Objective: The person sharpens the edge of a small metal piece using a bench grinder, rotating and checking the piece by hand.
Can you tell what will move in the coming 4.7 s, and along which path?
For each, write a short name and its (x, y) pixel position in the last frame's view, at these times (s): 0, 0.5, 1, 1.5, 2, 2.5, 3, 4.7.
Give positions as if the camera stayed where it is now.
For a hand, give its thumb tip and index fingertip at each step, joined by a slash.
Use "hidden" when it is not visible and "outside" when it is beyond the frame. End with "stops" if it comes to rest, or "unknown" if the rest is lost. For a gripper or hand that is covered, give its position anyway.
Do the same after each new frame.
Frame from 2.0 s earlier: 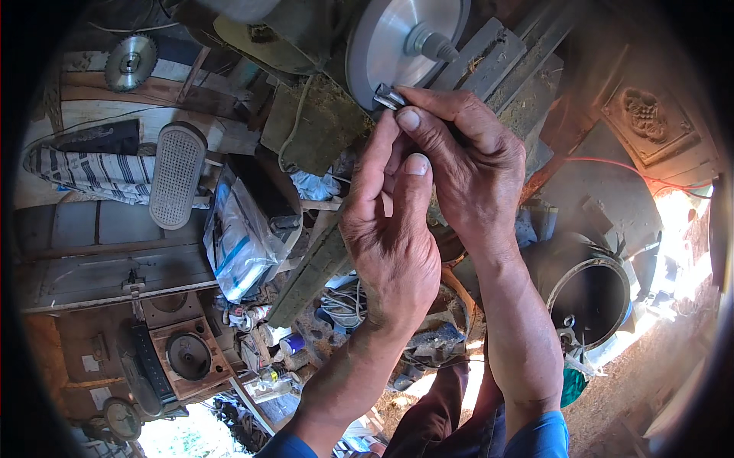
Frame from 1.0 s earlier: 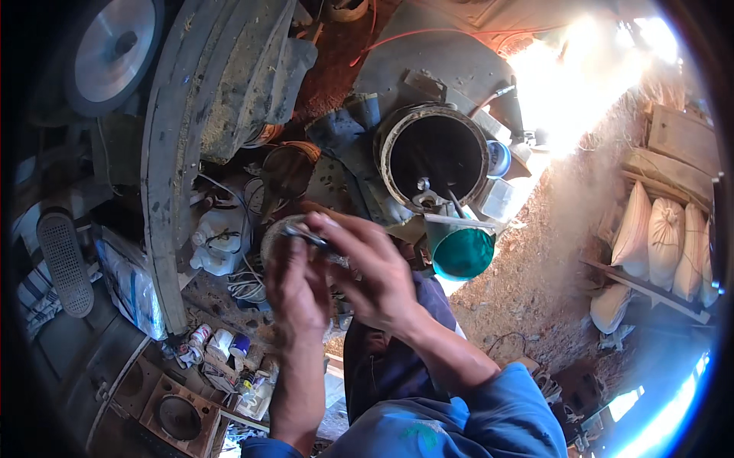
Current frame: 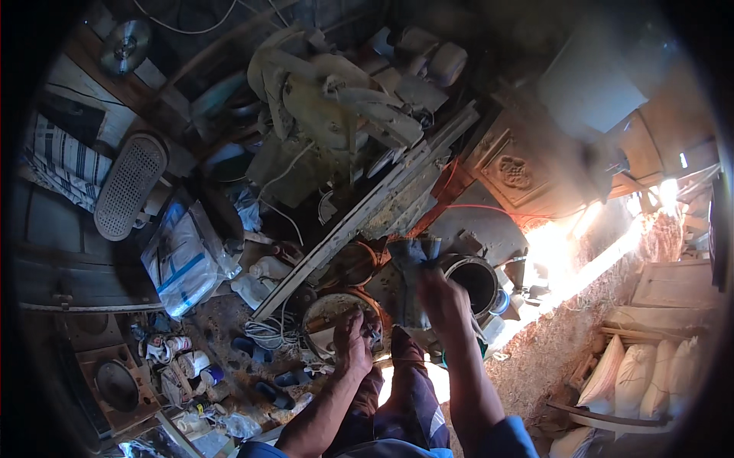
small metal router bit: (379, 277) (366, 264) (385, 187) (374, 177) stops
left hand: (358, 311)/(363, 309) (367, 270)/(364, 267) (385, 196)/(388, 195) (378, 190)/(375, 181) (376, 189)/(374, 181) (376, 189)/(373, 182) stops
right hand: (424, 291)/(428, 273) (389, 270)/(385, 260) (389, 199)/(390, 189) (378, 188)/(384, 182) stops

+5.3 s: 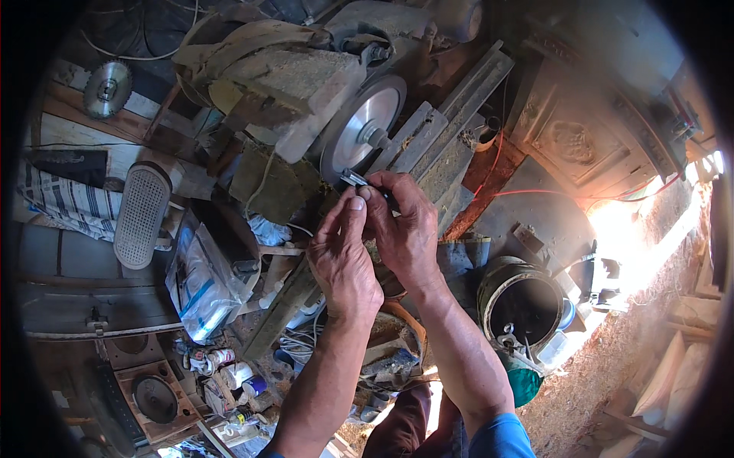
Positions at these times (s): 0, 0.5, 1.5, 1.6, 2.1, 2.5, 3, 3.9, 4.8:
small metal router bit: (354, 179) (354, 178) (430, 267) (435, 274) (449, 298) (454, 313) (445, 323) (364, 200) (347, 177)
left hand: (354, 199)/(355, 187) (355, 199)/(355, 186) (430, 276)/(422, 263) (436, 285)/(428, 274) (427, 285)/(449, 283) (434, 304)/(456, 299) (432, 316)/(444, 307) (359, 214)/(364, 205) (344, 200)/(346, 183)

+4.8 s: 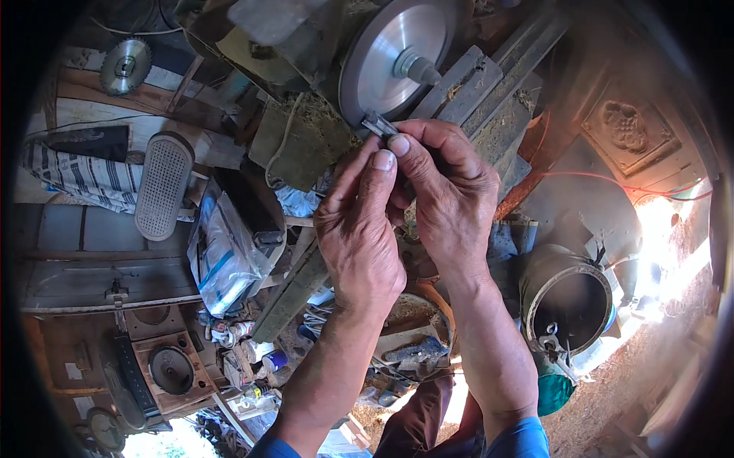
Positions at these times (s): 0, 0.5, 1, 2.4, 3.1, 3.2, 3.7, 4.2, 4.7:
left hand: (375, 155)/(380, 135) (378, 154)/(380, 133) (381, 152)/(382, 138) (393, 405)/(402, 396) (425, 416)/(432, 409) (430, 409)/(438, 402) (382, 191)/(380, 155) (380, 173)/(380, 140) (379, 172)/(379, 139)
right hand: (396, 143)/(395, 134) (397, 141)/(397, 133) (396, 141)/(395, 135) (533, 405)/(534, 406) (537, 405)/(541, 399) (529, 412)/(534, 398) (401, 143)/(400, 127) (393, 144)/(396, 131) (391, 144)/(396, 129)

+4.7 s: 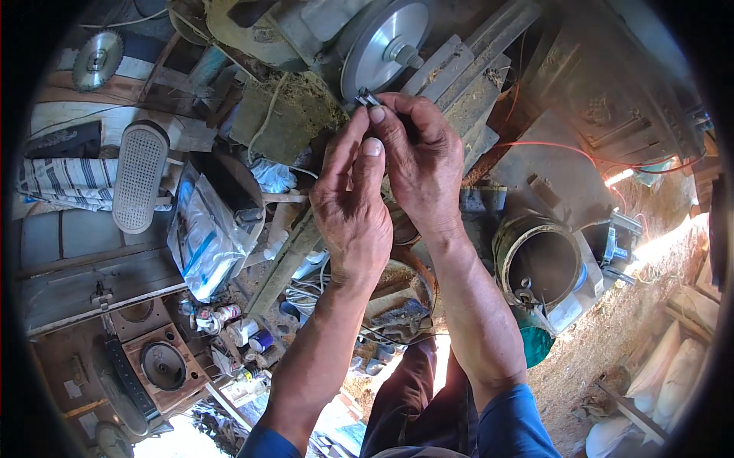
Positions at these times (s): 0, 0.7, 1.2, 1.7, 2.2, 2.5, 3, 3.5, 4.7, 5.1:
small metal router bit: (368, 100) (367, 100) (368, 100) (370, 99) (389, 106) (459, 222) (470, 280) (431, 248) (361, 98) (362, 97)
left hand: (369, 141)/(366, 112) (370, 141)/(367, 112) (372, 140)/(369, 111) (373, 139)/(371, 111) (390, 146)/(387, 119) (419, 216)/(420, 192) (458, 295)/(462, 269) (427, 255)/(425, 232) (364, 141)/(365, 116) (366, 140)/(367, 114)

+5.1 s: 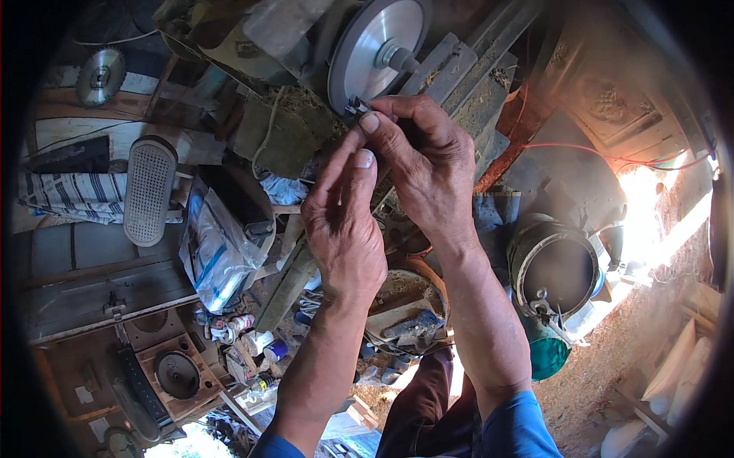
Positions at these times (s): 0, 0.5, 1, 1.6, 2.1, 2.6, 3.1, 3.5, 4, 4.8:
small metal router bit: (358, 108) (358, 108) (357, 106) (358, 108) (358, 108) (358, 107) (486, 264) (519, 369) hidden hidden
left hand: (363, 155)/(365, 125) (361, 156)/(362, 125) (359, 153)/(361, 125) (360, 154)/(362, 126) (359, 154)/(361, 126) (361, 155)/(363, 127) (454, 258)/(460, 235) (514, 376)/(520, 364) (512, 401)/(522, 371) (476, 390)/(483, 373)
right hand: (369, 122)/(372, 112) (369, 122)/(373, 116) (369, 122)/(373, 115) (370, 122)/(374, 116) (369, 125)/(372, 113) (371, 124)/(373, 118) (502, 261)/(469, 262) (527, 364)/(504, 371) (530, 381)/(522, 377) (538, 359)/(539, 352)

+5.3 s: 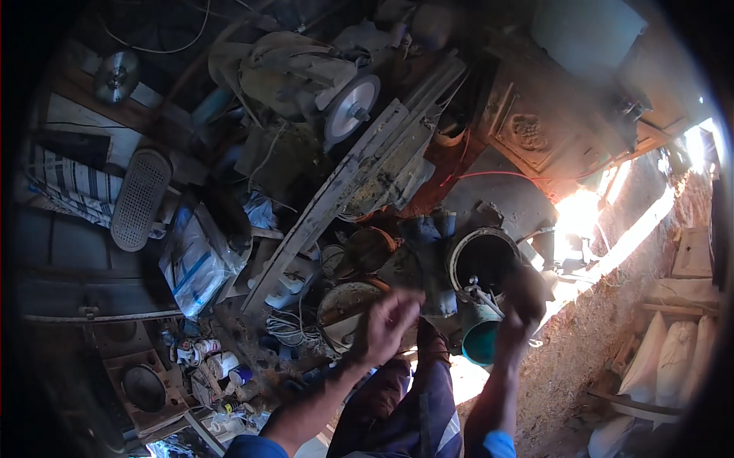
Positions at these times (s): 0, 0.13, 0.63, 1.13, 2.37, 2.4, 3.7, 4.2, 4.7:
small metal router bit: hidden (391, 184) (339, 148) (339, 144) stops
left hand: (413, 308)/(418, 300) (373, 231)/(375, 220) (344, 174)/(341, 158) stops
right hand: (512, 291)/(518, 273) (406, 202)/(407, 195) (346, 154)/(347, 151) (347, 150)/(346, 147) stops

